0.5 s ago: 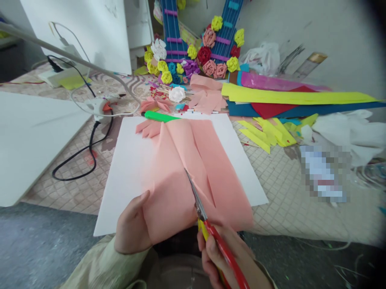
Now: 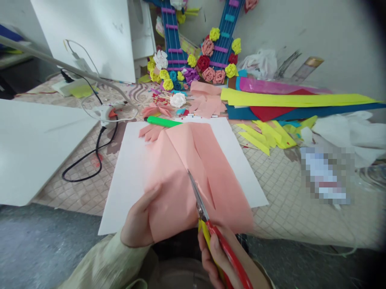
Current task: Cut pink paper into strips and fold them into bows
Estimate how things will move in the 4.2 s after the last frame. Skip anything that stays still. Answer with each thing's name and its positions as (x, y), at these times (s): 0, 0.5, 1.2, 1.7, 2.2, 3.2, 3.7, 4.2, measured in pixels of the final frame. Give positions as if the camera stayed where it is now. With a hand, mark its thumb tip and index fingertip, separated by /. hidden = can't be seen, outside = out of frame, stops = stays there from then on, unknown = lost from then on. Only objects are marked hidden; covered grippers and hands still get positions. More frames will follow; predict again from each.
red and yellow scissors: hidden hidden (204, 218) (204, 217) (204, 217) (207, 225) (212, 226) (211, 227)

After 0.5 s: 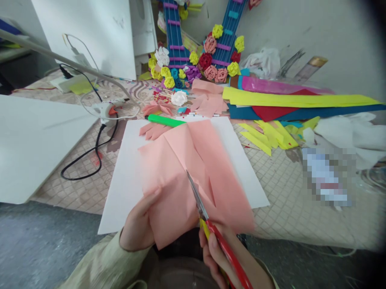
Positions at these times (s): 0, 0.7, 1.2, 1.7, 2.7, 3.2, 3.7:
red and yellow scissors: hidden (205, 218) (205, 217) (205, 217) (208, 226) (213, 226) (213, 227)
left hand: (165, 189)/(171, 182) (164, 190)/(171, 186) (156, 185)/(161, 171) (159, 188)/(166, 180) (152, 184)/(161, 172) unknown

